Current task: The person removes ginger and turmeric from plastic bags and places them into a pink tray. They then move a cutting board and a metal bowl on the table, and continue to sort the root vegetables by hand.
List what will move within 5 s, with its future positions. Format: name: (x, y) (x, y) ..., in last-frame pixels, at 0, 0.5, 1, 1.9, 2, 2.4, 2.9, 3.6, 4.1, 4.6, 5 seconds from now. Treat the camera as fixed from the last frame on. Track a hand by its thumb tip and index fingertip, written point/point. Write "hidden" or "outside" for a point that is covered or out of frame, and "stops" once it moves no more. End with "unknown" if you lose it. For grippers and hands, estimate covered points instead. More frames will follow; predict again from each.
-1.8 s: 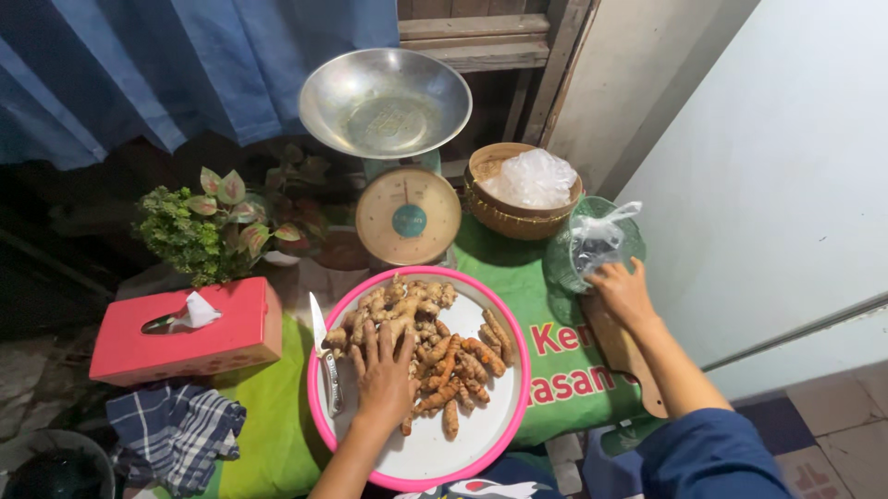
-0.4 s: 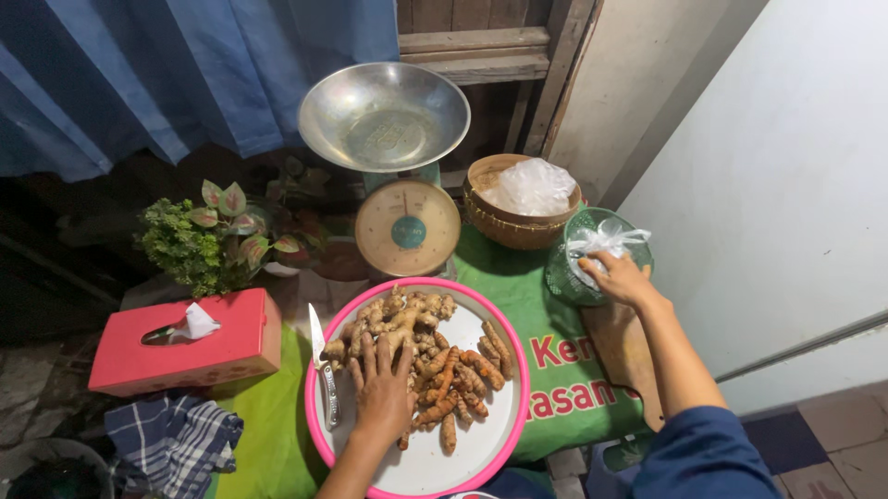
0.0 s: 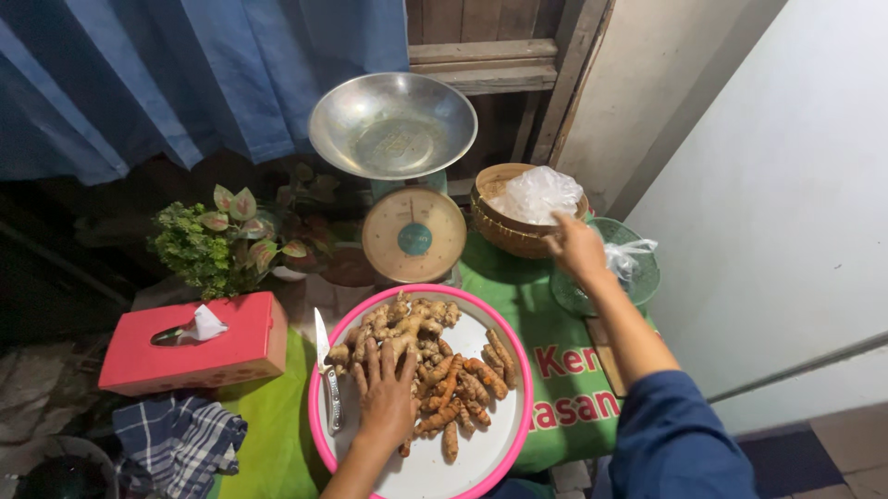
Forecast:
green plastic basket: (608, 269) (608, 269) (599, 290) (584, 358) (582, 356) (576, 346) (578, 348) (609, 281) (601, 271) (607, 258) (636, 179)
crumpled grey-white plastic bag: (624, 261) (624, 261) (600, 287) (615, 353) (609, 358) (608, 350) (615, 359) (627, 290) (611, 265) (618, 260) (650, 186)
left hand: (412, 402)/(411, 348) (404, 402)/(409, 347) (555, 332)/(538, 305) (565, 327)/(579, 320) (563, 331)/(569, 328) (567, 371)/(568, 357) (566, 350)/(570, 343) (555, 358)/(541, 318) (530, 366)/(519, 329) (493, 382)/(481, 347) (466, 379)/(451, 347)
right hand: (549, 239)/(556, 217) (529, 238)/(540, 220) (602, 320)/(597, 309) (625, 379)/(620, 351) (598, 390)/(596, 364) (602, 390)/(599, 375) (625, 376)/(636, 360) (634, 331)/(635, 324) (625, 281)/(634, 288) (624, 294)/(624, 293) (648, 239)/(649, 229)

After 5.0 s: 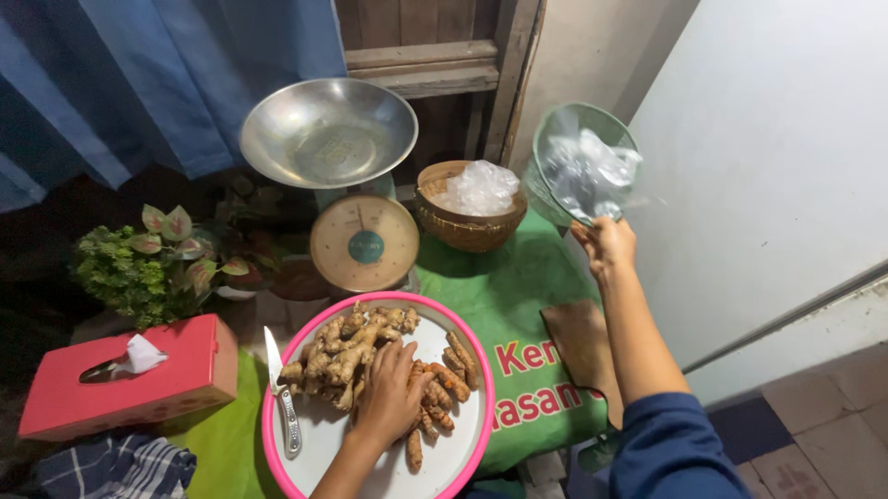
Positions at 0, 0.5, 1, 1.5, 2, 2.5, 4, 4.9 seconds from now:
green plastic basket: (580, 166) (482, 180) (497, 172) (477, 172) (496, 170) (499, 173) (513, 177) (513, 177)
crumpled grey-white plastic bag: (590, 172) (481, 184) (499, 180) (478, 176) (498, 175) (501, 178) (525, 183) (525, 183)
metal scale bowl: (329, 133) (329, 133) (329, 133) (329, 133) (329, 133) (329, 133) (338, 128) (354, 271)
left hand: (427, 375)/(411, 346) (417, 370)/(401, 340) (418, 366)/(401, 335) (416, 367)/(398, 335) (414, 366)/(398, 337) (413, 368)/(396, 337) (390, 364)/(370, 333) (321, 339)/(314, 324)
right hand: (595, 223)/(595, 213) (496, 218)/(497, 217) (516, 216)/(523, 208) (505, 204)/(509, 206) (511, 202)/(524, 202) (517, 197)/(524, 209) (386, 162)/(387, 167) (456, 290)/(447, 281)

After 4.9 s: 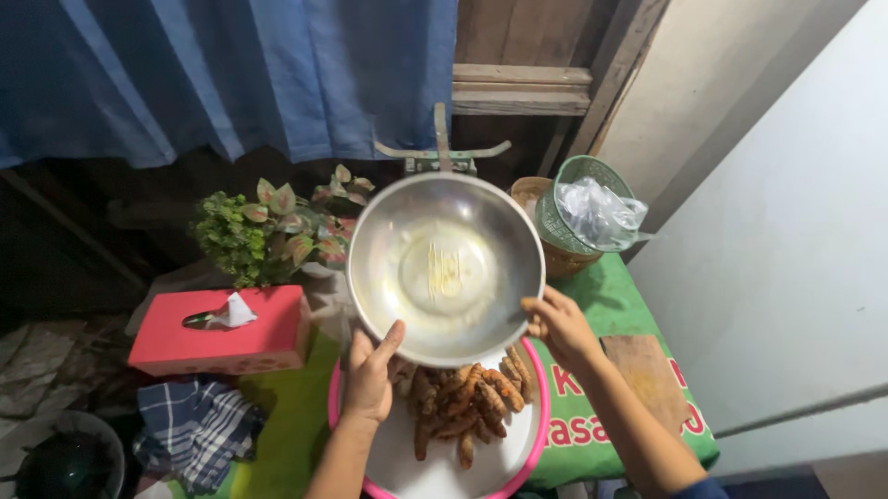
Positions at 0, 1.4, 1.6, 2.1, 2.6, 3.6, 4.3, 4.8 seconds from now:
metal scale bowl: (445, 269) (605, 346) stops
wooden cutting board: (644, 385) (644, 385) (644, 385) (705, 400) (723, 395) (474, 343) (467, 342) (474, 336)
left hand: (397, 328)/(387, 313) (466, 387)/(460, 363) (469, 388)/(462, 365) (477, 392)/(473, 371) (478, 392)/(475, 372) (437, 388)/(421, 348) (422, 382)/(403, 344) (459, 373)/(456, 363)
right hand: (526, 302)/(517, 292) (637, 396)/(636, 387) (635, 393)/(636, 384) (651, 434)/(679, 417) (696, 453)/(734, 431) (480, 392)/(494, 366) (470, 411)/(487, 366) (477, 411)/(486, 380)

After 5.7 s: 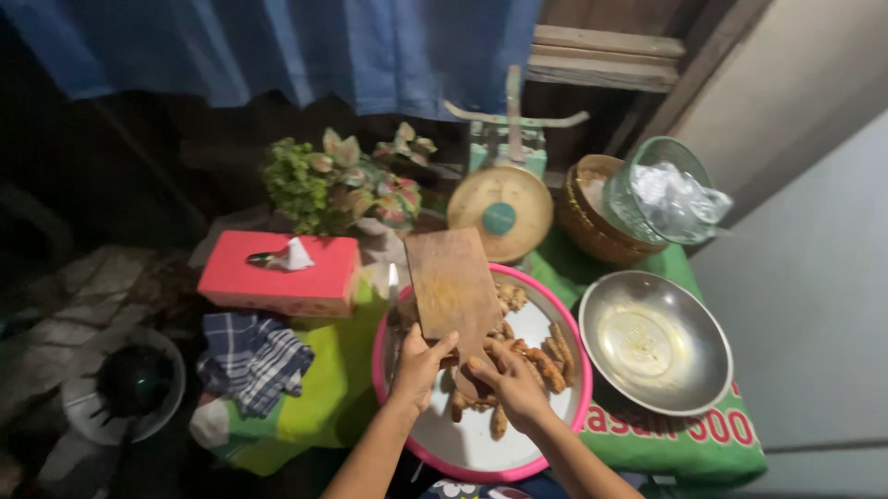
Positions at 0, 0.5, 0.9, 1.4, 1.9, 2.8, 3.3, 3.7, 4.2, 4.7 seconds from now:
wooden cutting board: (452, 291) (345, 280) (332, 286) stops
bunch of ginger roots: (433, 333) (433, 333) (433, 333) (433, 333) (471, 313) (475, 315) (467, 322) (468, 320) (459, 325) (454, 348)
left hand: (451, 336)/(444, 322) (336, 310)/(330, 292) (317, 313)/(309, 298) (412, 314)/(402, 300) (462, 342)/(463, 311) (470, 342)/(472, 315) (465, 354)/(457, 334) (468, 350)/(468, 319) (479, 365)/(473, 326) (266, 407)/(257, 406)
right hand: (472, 362)/(466, 348) (450, 376)/(443, 365) (481, 390)/(471, 382) (457, 398)/(473, 344) (519, 369)/(524, 355) (476, 403)/(466, 367) (484, 399)/(482, 369) (482, 373)/(487, 332) (479, 382)/(487, 338) (467, 385)/(471, 348)

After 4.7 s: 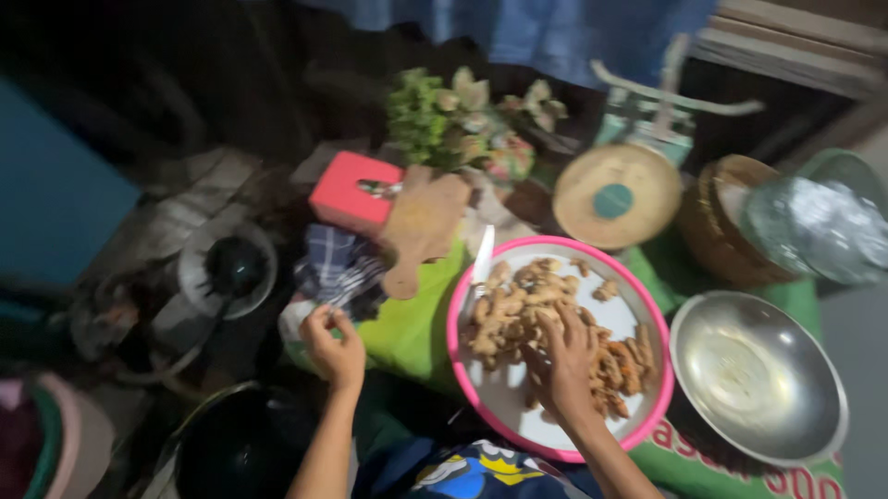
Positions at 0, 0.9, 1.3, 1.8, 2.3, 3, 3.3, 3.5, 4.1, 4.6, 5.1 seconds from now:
bunch of ginger roots: (522, 310) (522, 308) (519, 308) (517, 306) (498, 302) stops
left hand: (337, 313)/(329, 310) (482, 337)/(485, 330) (490, 329)/(485, 328) (566, 329)/(560, 327) (603, 331)/(609, 297) (667, 360)/(675, 318) (674, 356)/(680, 316) (681, 361)/(691, 322) (710, 377)/(724, 340) (714, 378)/(726, 340) (704, 371)/(712, 332)
right hand: (526, 350)/(541, 316) (528, 380)/(529, 350) (545, 383)/(549, 359) (582, 406)/(594, 382) (619, 397)/(651, 356) (666, 388)/(701, 355) (673, 382)/(705, 349) (681, 384)/(715, 352) (713, 407)/(755, 382) (714, 411)/(754, 383) (700, 400)/(737, 367)

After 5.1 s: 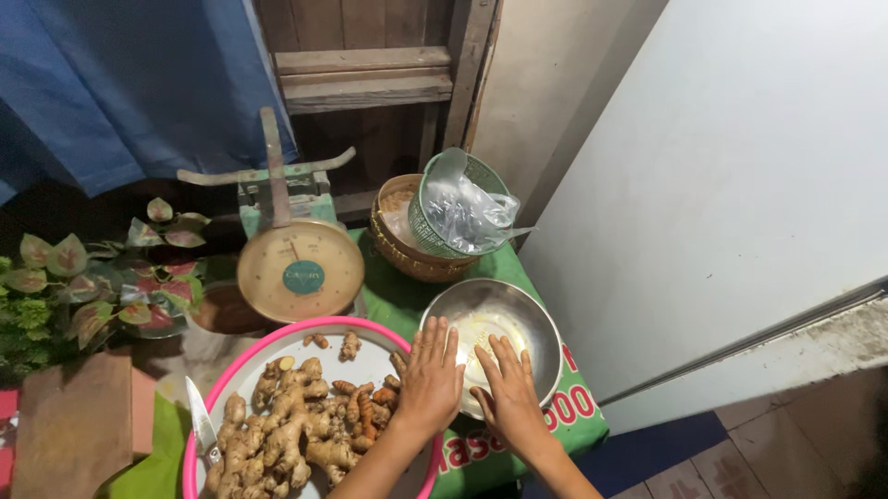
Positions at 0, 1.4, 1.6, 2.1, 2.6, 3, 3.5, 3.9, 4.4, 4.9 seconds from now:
green plastic basket: (459, 205) (459, 205) (459, 205) (459, 205) (459, 205) (459, 205) (459, 205) (450, 194) (498, 189) (492, 187)
crumpled grey-white plastic bag: (468, 211) (468, 211) (468, 211) (468, 211) (468, 211) (468, 211) (468, 211) (440, 205) (487, 204) (482, 201)
left hand: (462, 366)/(450, 329) (359, 390)/(337, 360) (352, 386)/(328, 353) (358, 341)/(334, 303) (482, 262)/(470, 223) (538, 241)/(526, 205) (479, 265)/(476, 233) (459, 261)/(461, 259) (483, 256)/(485, 250) (487, 258)/(491, 248)
right hand: (473, 391)/(478, 348) (391, 411)/(370, 388) (367, 408)/(354, 364) (368, 355)/(370, 304) (502, 293)/(522, 250) (561, 272)/(586, 235) (552, 265)/(576, 230) (545, 268)/(566, 232) (538, 271)/(557, 234) (537, 270)/(554, 229)

